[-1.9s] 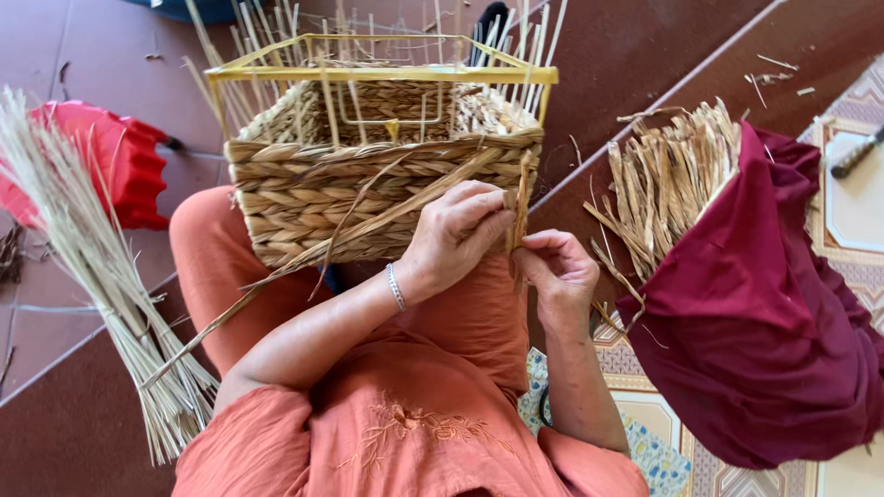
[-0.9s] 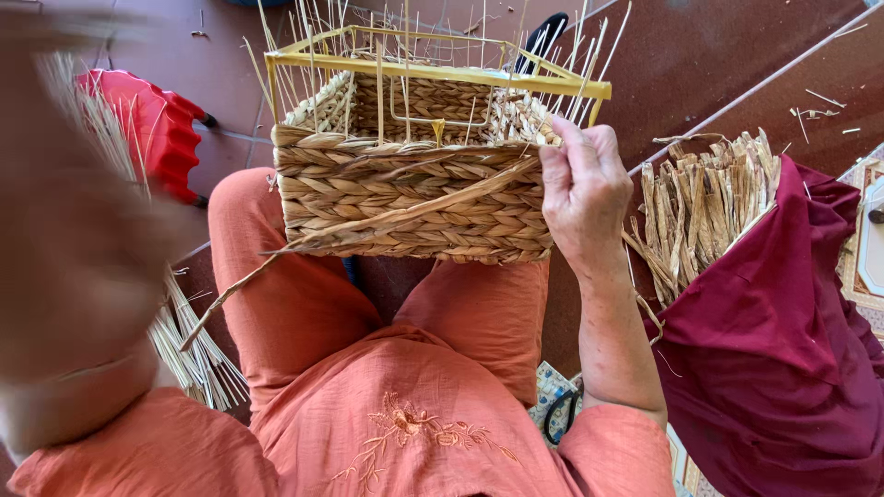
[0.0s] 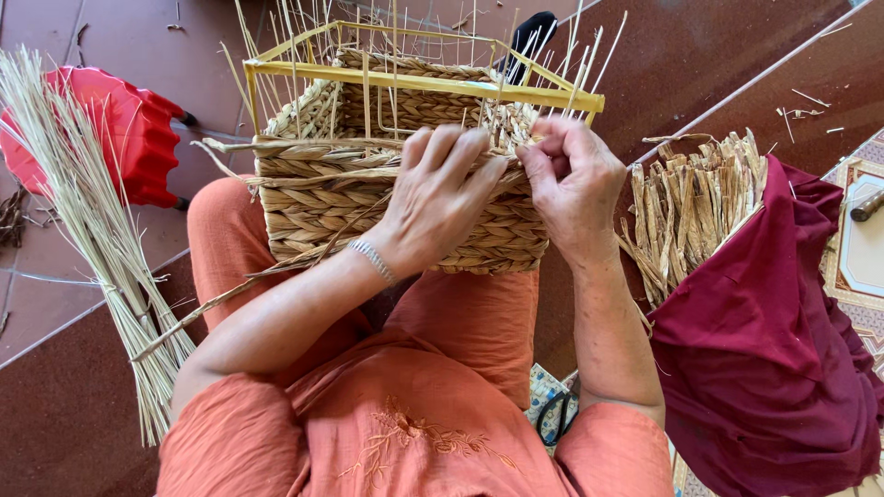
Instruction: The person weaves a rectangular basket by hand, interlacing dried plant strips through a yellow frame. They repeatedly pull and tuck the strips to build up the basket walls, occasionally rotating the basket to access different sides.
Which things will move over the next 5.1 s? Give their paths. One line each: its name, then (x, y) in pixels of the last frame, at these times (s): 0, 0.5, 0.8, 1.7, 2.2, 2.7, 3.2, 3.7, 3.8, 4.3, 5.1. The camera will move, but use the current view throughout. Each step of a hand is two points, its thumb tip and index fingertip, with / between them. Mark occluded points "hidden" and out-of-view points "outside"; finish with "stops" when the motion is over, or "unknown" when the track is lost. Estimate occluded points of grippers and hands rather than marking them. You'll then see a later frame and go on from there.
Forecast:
dried plant strip: (345, 146) (296, 153) (305, 114) hidden hidden hidden hidden hidden hidden hidden hidden
left hand: (487, 193)/(495, 166) (415, 166)/(430, 131) (473, 176)/(487, 140) (463, 209)/(460, 186) (408, 182)/(413, 156) (430, 220)/(433, 204) (334, 158)/(314, 118) (457, 130)/(453, 119) (456, 146)/(453, 137) (398, 160)/(402, 129) (332, 232)/(334, 181)
right hand: (522, 146)/(539, 132) (503, 170)/(501, 151) (506, 149)/(509, 141) (495, 157)/(487, 150) (492, 143)/(501, 145) (494, 166)/(476, 150) (472, 152)/(478, 153) (483, 146)/(481, 138) (482, 146)/(480, 136) (460, 164)/(462, 155) (455, 138)/(451, 140)

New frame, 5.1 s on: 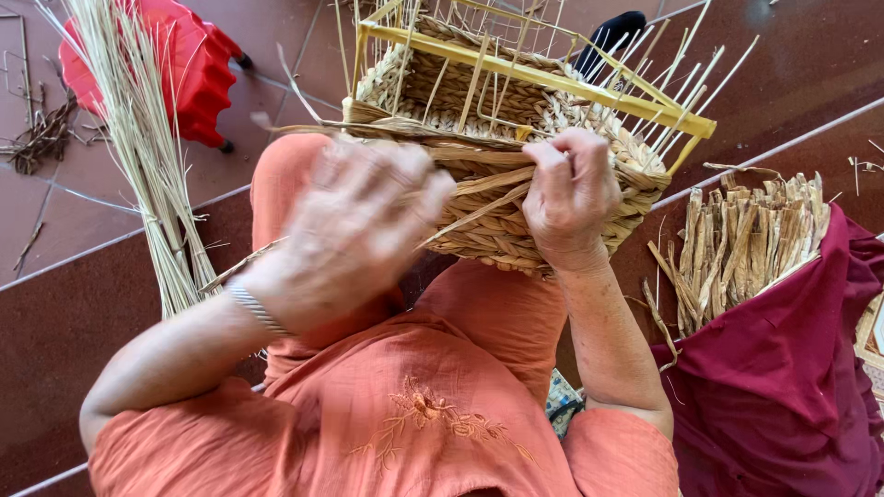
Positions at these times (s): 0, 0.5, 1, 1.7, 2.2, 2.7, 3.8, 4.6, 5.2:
left hand: (411, 215)/(427, 165) (434, 211)/(442, 185) (429, 135)/(425, 106) (498, 203)/(531, 166) unknown
right hand: (542, 137)/(539, 139) (528, 190)/(525, 153) (513, 188)/(529, 180) (526, 200)/(534, 199) (494, 205)/(530, 214) (503, 207)/(529, 214) (522, 147)/(515, 122) (522, 150)/(505, 110) (523, 135)/(512, 116)

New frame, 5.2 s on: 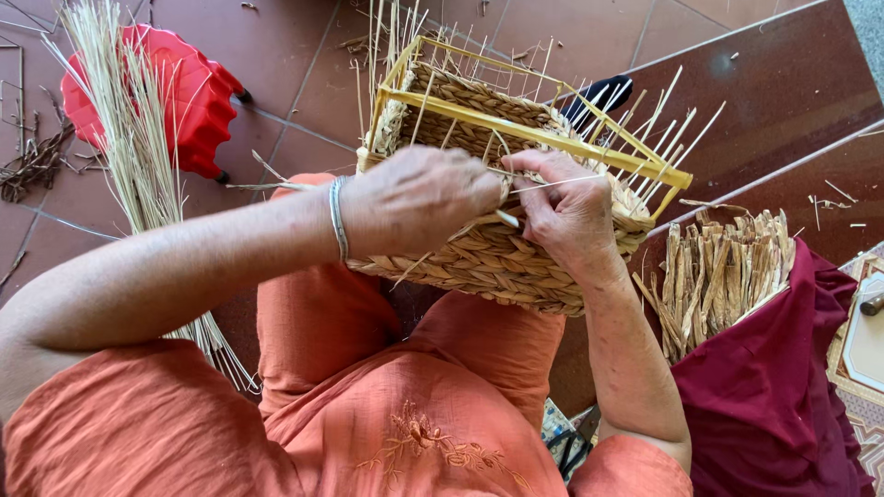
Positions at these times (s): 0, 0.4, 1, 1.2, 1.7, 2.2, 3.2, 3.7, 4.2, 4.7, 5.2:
left hand: (470, 206)/(479, 193) (441, 187)/(431, 186) (478, 233)/(471, 224) (419, 230)/(412, 224) (349, 179)/(329, 177) (445, 236)/(445, 221) (495, 172)/(490, 165) (465, 259)/(482, 223) (414, 198)/(423, 181) (424, 225)/(429, 203) (470, 184)/(478, 158)
right hand: (518, 182)/(508, 166) (510, 204)/(510, 186) (531, 246)/(528, 234) (534, 189)/(533, 176) (514, 180)/(524, 164) (520, 204)/(510, 183) (513, 186)/(520, 171) (498, 178)/(501, 177) (502, 171)/(515, 173) (492, 194)/(483, 175) (495, 182)/(495, 172)

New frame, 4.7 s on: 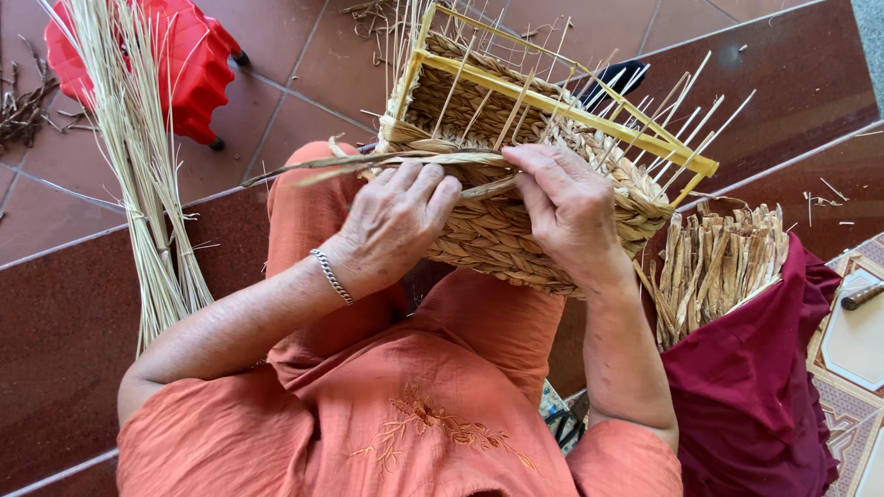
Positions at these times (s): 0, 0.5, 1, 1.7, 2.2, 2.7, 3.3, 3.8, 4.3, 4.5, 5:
woven basket with yellow frame: (525, 163) (523, 161) (520, 161) (522, 189) (468, 191) (484, 192) (529, 173) (525, 165) (521, 163) (527, 159) (533, 157)
dried plant strip: hidden hidden hidden hidden (637, 298) (651, 290) (528, 246) (376, 165) (87, 56) (280, 153) (343, 136)
left hand: (442, 204)/(448, 180) (492, 163)/(503, 136) (489, 213)/(487, 201) (418, 163)/(391, 155) (338, 174)/(323, 166) (368, 169)/(348, 161) (521, 247)/(526, 232) (250, 98)/(300, 99) (330, 68)/(337, 29) (490, 187)/(503, 159) (474, 192)/(485, 158)
right hand: (516, 174)/(509, 153) (519, 162)/(519, 151) (503, 159)/(509, 143) (584, 234)/(597, 234) (639, 302)/(650, 290) (655, 294)/(657, 293) (532, 271)/(538, 258) (511, 194)/(517, 179) (507, 168)/(513, 169) (505, 185)/(516, 186) (513, 152)/(528, 144)

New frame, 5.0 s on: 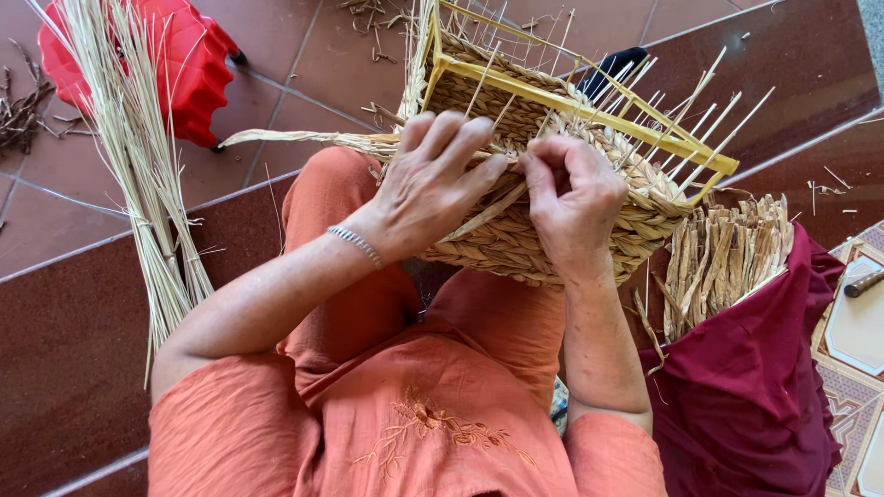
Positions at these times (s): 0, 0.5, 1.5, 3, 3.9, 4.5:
woven basket with yellow frame: (544, 157) (543, 159) (539, 162) (527, 162) (526, 153) (524, 152)
dried plant strip: (352, 141) (354, 140) (329, 156) hidden hidden hidden
left hand: (486, 194)/(497, 160) (436, 196)/(448, 166) (471, 170)/(470, 164) (404, 141)/(412, 120) (461, 100)/(445, 82) (428, 142)/(437, 82)
right hand: (523, 152)/(539, 144) (512, 166)/(503, 143) (512, 142)/(510, 131) (479, 159)/(472, 128) (492, 136)/(490, 125) (467, 133)/(458, 122)

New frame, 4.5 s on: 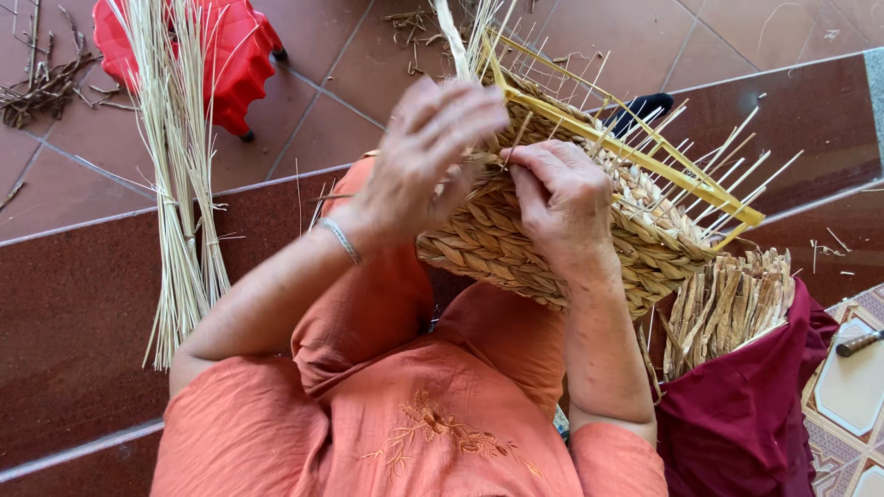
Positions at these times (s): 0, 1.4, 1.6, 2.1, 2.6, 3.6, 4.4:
left hand: (476, 165)/(498, 112) (429, 115)/(422, 97) (456, 204)/(447, 156) (445, 165)/(455, 137) (483, 126)/(503, 114) (474, 137)/(487, 116) (385, 80)/(392, 80)
right hand: (515, 161)/(509, 150) (516, 145)/(551, 124) (503, 134)/(498, 125) (480, 170)/(484, 148) (509, 133)/(520, 122) (575, 177)/(571, 177) (495, 143)/(496, 123)

